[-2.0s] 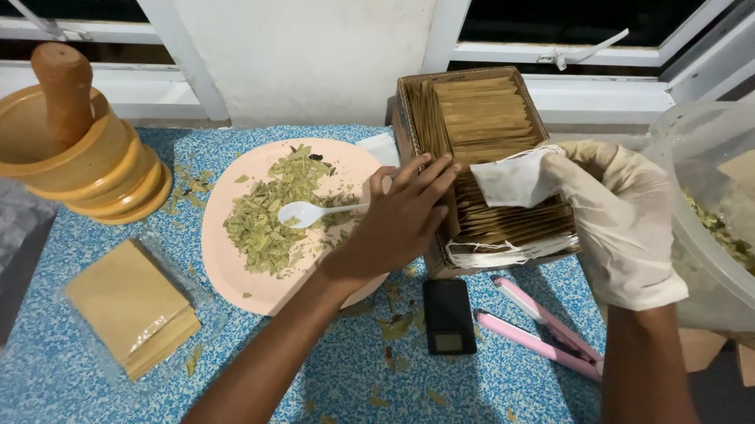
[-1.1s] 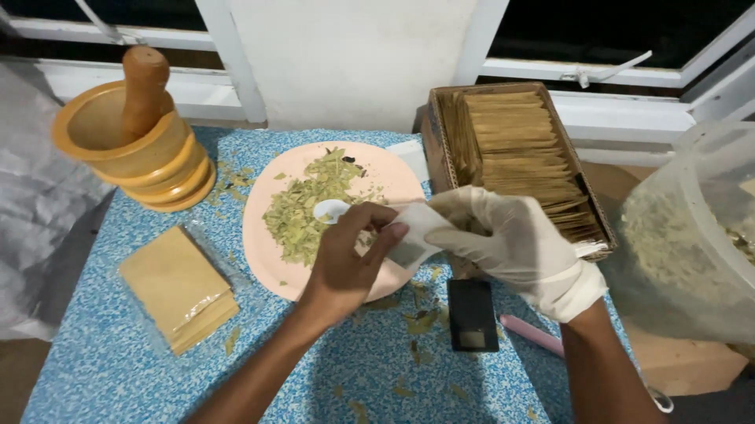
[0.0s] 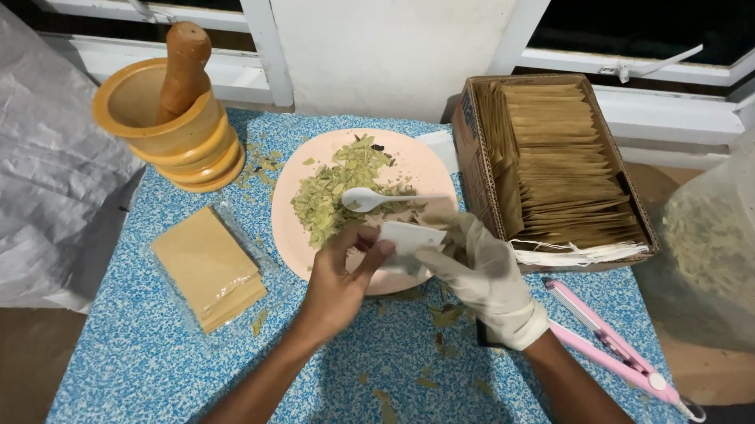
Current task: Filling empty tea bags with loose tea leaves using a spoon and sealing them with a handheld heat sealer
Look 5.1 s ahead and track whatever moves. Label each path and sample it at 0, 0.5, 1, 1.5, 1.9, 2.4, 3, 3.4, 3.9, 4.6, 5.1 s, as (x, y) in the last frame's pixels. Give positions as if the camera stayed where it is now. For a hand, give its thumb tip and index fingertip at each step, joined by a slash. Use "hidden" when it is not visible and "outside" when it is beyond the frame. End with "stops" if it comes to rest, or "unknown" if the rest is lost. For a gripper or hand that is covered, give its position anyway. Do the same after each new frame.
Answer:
white tea bag with string: (409, 245) (407, 250) (397, 259) (406, 261) (407, 257) (408, 262) (403, 260) (402, 257) stops
right hand: (410, 257)/(420, 222) (401, 261)/(408, 234) (404, 272)/(407, 252) (405, 279)/(409, 249) (387, 258)/(396, 254) (400, 267)/(407, 257) (408, 255)/(410, 247) (399, 263)/(401, 245) (470, 208)/(476, 188) (509, 211)/(519, 181) (518, 217)/(528, 175)

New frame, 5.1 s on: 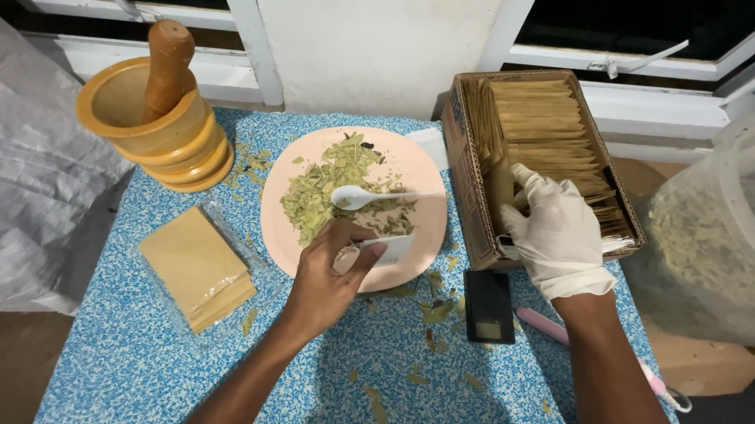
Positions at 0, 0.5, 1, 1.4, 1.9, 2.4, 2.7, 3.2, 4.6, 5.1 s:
right hand: (508, 213)/(518, 171) (506, 217)/(513, 176) (505, 221)/(508, 178) (505, 223)/(510, 180) (508, 220)/(514, 185) (474, 212)/(484, 185) (395, 259)/(403, 240) (392, 252)/(394, 247) (388, 253)/(399, 248) (372, 271)/(383, 249)

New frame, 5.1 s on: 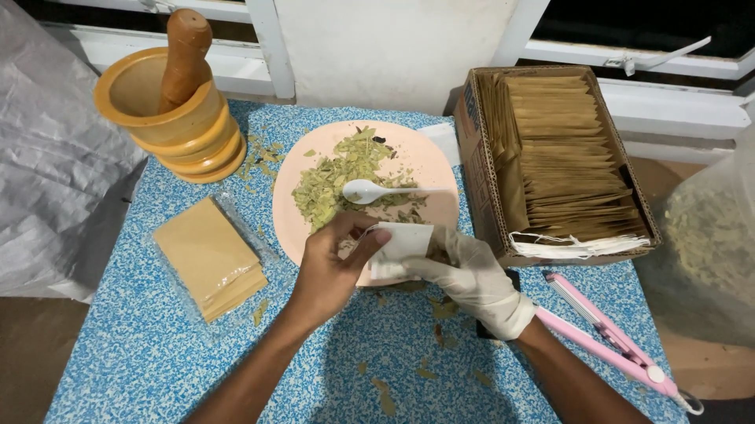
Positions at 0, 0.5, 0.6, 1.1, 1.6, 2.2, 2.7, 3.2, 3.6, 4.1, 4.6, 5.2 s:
white tea bag with string: (401, 249) (407, 251) (406, 251) (410, 247) (406, 241) (407, 245) (408, 246) (414, 242) (420, 264) (414, 266) (411, 268) (429, 260)
left hand: (389, 234)/(384, 227) (394, 239)/(392, 236) (392, 241)/(390, 237) (396, 241)/(390, 229) (389, 234)/(387, 233) (388, 235)/(386, 234) (389, 236)/(387, 235) (406, 247)/(401, 248) (402, 267)/(396, 263) (399, 254)/(404, 251) stops
right hand: (382, 263)/(394, 242) (398, 260)/(389, 243) (417, 255)/(394, 238) (385, 264)/(387, 251) (385, 263)/(396, 256) (385, 267)/(392, 252) (379, 265)/(387, 246) (416, 255)/(412, 232) (416, 256)/(421, 231) (414, 253)/(416, 236) (415, 263)/(416, 246) (440, 249)/(434, 236)

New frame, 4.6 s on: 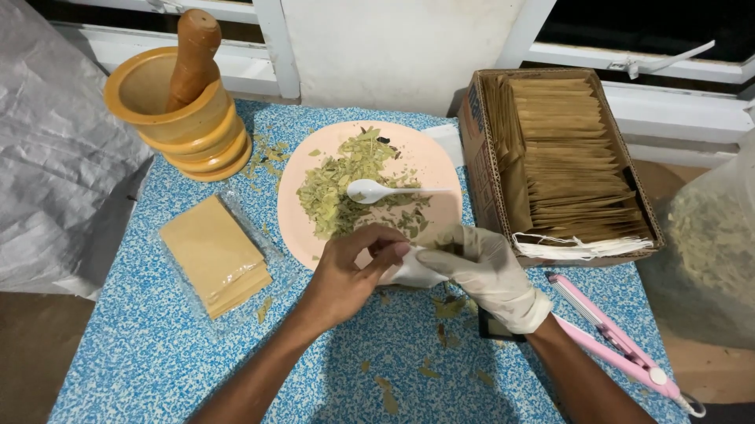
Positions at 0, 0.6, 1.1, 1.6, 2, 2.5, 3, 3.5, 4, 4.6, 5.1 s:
white tea bag with string: (415, 267) (433, 260) (415, 260) (421, 253) (425, 257) (411, 260) (424, 258) (425, 250) (426, 248) (422, 246) (418, 250)
pink handheld heat sealer: (604, 339) (604, 339) (604, 339) (604, 339) (604, 339) (604, 339) (604, 339) (604, 339) (590, 331) (524, 288) (448, 249)
left hand: (400, 247)/(407, 250) (403, 250)/(405, 247) (415, 265)/(413, 234) (407, 250)/(412, 241) (409, 252)/(412, 245) (413, 266)/(412, 230) (406, 254)/(411, 245) (402, 251)/(406, 239) (405, 250)/(408, 240) (399, 246)/(404, 238) (397, 255)/(406, 240)
right hand: (419, 262)/(420, 246) (445, 248)/(439, 236) (423, 252)/(424, 233) (419, 244)/(428, 223) (423, 237)/(431, 224) (410, 246)/(417, 233) (425, 241)/(429, 232) (546, 318)/(558, 286) (565, 344)/(596, 302) (481, 304)/(496, 235) (429, 276)/(461, 223)

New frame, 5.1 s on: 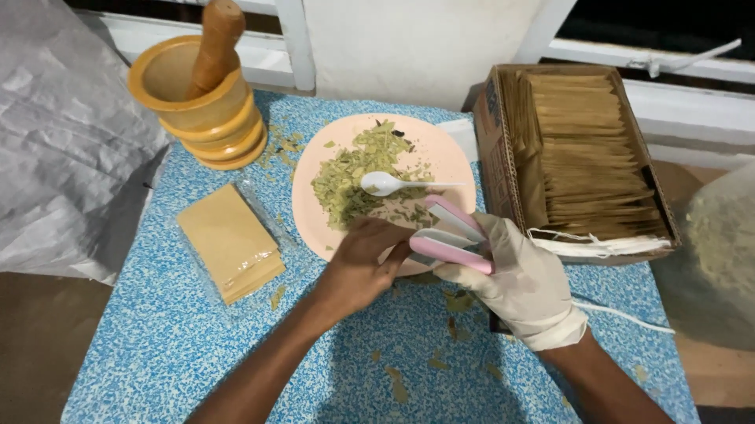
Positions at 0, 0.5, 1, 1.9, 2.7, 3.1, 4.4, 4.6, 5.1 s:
white tea bag with string: (432, 246) (437, 259) stops
left hand: (411, 250)/(420, 236) (411, 254)/(419, 258) (412, 255)/(414, 268) (419, 258)/(421, 255) (419, 254)/(423, 246) stops
right hand: (442, 272)/(475, 220) (470, 252)/(460, 242) (449, 274)/(478, 256) (450, 264)/(483, 273) (468, 264)/(488, 263) (463, 267)/(485, 257) (465, 265)/(489, 263) stops

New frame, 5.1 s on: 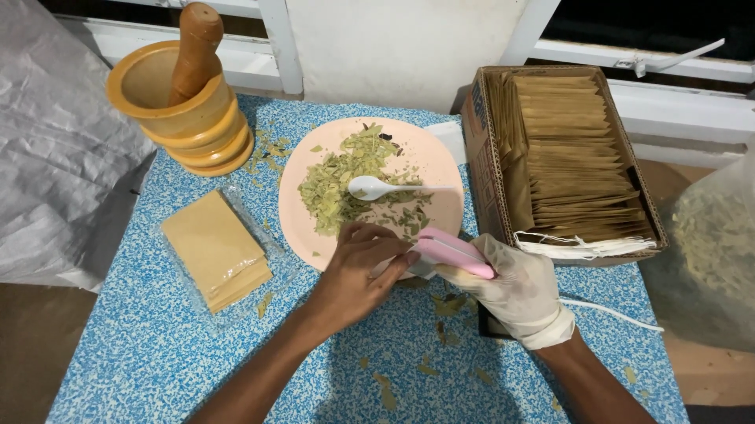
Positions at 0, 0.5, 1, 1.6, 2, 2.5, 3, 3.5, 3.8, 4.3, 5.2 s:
right hand: (455, 266)/(475, 265) (484, 255)/(492, 265) (484, 254)/(488, 262) (481, 250)/(484, 256) (479, 247)/(479, 251) (476, 246)/(473, 248) (472, 243)/(465, 242) (473, 242)/(462, 239) (483, 242)/(476, 243) (484, 243)/(484, 245) (454, 263)/(475, 260)

